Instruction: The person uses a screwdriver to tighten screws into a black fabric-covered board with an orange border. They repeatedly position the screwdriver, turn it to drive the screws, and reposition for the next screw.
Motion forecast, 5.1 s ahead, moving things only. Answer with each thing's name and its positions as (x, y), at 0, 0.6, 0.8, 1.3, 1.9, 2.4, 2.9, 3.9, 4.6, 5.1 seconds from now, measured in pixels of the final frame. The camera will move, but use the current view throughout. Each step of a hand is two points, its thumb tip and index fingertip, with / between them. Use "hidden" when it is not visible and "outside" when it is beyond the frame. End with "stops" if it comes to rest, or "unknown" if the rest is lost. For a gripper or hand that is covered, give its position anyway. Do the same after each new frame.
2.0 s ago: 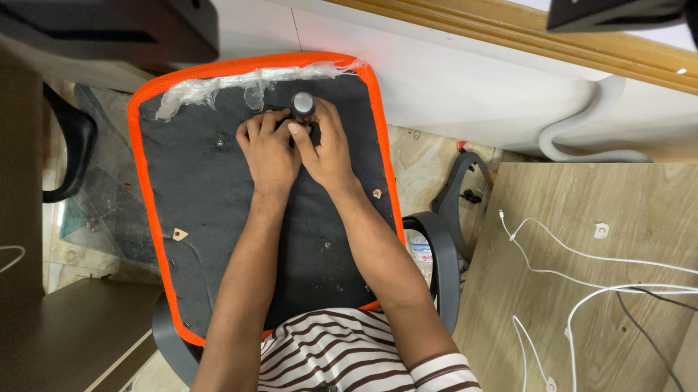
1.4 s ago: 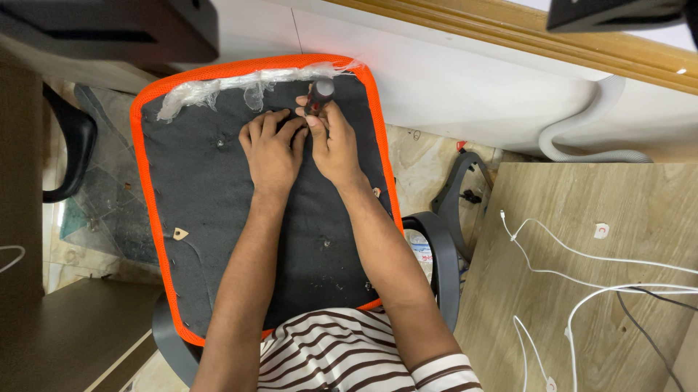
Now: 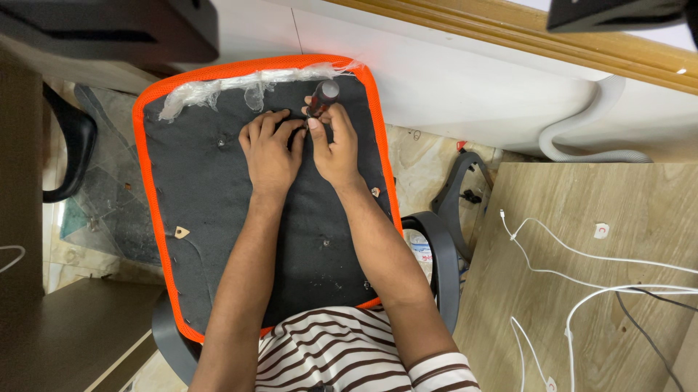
red and black screwdriver: (318, 105) (321, 110) (324, 106) (324, 108) (300, 126) (283, 139) (290, 153) (303, 182) stops
left hand: (301, 133)/(298, 123) (300, 133)/(298, 122) (301, 133)/(299, 123) (303, 132)/(300, 121) (312, 163)/(300, 128) (265, 130)/(234, 99) (275, 137)/(279, 122) (285, 150)/(296, 126) (286, 150)/(293, 126) (287, 142)/(295, 121)
right hand: (308, 118)/(309, 100) (303, 123)/(315, 96) (309, 121)/(317, 101) (308, 123)/(319, 94) (289, 135)/(291, 115) (281, 152)/(286, 128) (284, 149)/(288, 120) (306, 134)/(305, 116) (305, 138)/(300, 118) (308, 137)/(302, 120)

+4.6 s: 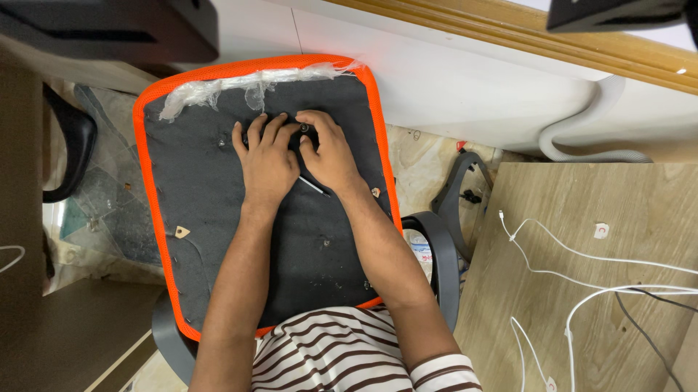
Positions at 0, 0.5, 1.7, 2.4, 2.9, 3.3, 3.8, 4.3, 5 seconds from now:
right hand: (305, 138)/(300, 117) (309, 136)/(303, 120) (308, 133)/(306, 116) (302, 138)/(300, 119) (299, 147)/(293, 122) (299, 139)/(298, 115) (303, 134)/(307, 112) (296, 149)/(293, 119) (296, 148)/(295, 120)

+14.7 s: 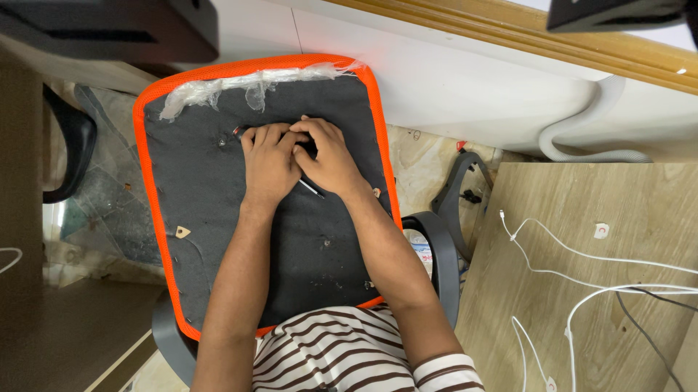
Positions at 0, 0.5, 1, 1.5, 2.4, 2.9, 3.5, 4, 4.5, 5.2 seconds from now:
left hand: (294, 147)/(303, 138) (291, 148)/(300, 133) (293, 146)/(302, 136) (295, 145)/(303, 137) (295, 148)/(303, 137) (294, 147)/(303, 136) (289, 152)/(299, 133) (282, 146)/(291, 135) (277, 145)/(284, 133) (275, 146)/(275, 133)
right hand: (299, 149)/(293, 127) (300, 141)/(299, 124) (298, 146)/(296, 125) (298, 150)/(294, 127) (297, 150)/(299, 116) (297, 150)/(297, 120) (301, 138)/(301, 117) (286, 149)/(282, 126) (278, 149)/(275, 126) (269, 157)/(260, 123)

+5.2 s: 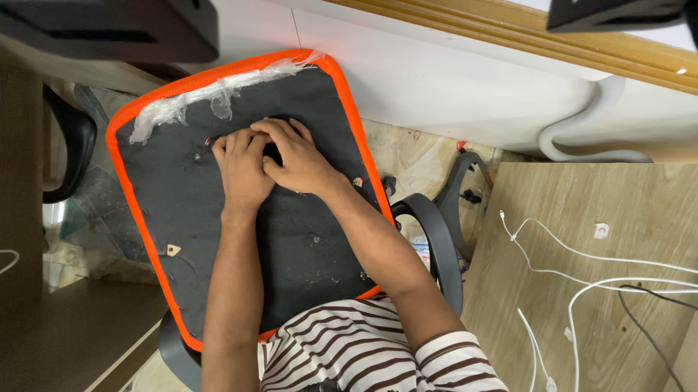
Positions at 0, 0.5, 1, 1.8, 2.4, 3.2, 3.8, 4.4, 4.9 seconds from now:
right hand: (266, 160)/(256, 126) (275, 157)/(271, 126) (278, 153)/(273, 127) (281, 151)/(273, 130) (281, 149)/(274, 130) (281, 151)/(274, 128) (283, 151)/(273, 123) (284, 142)/(281, 120) (277, 152)/(270, 132)

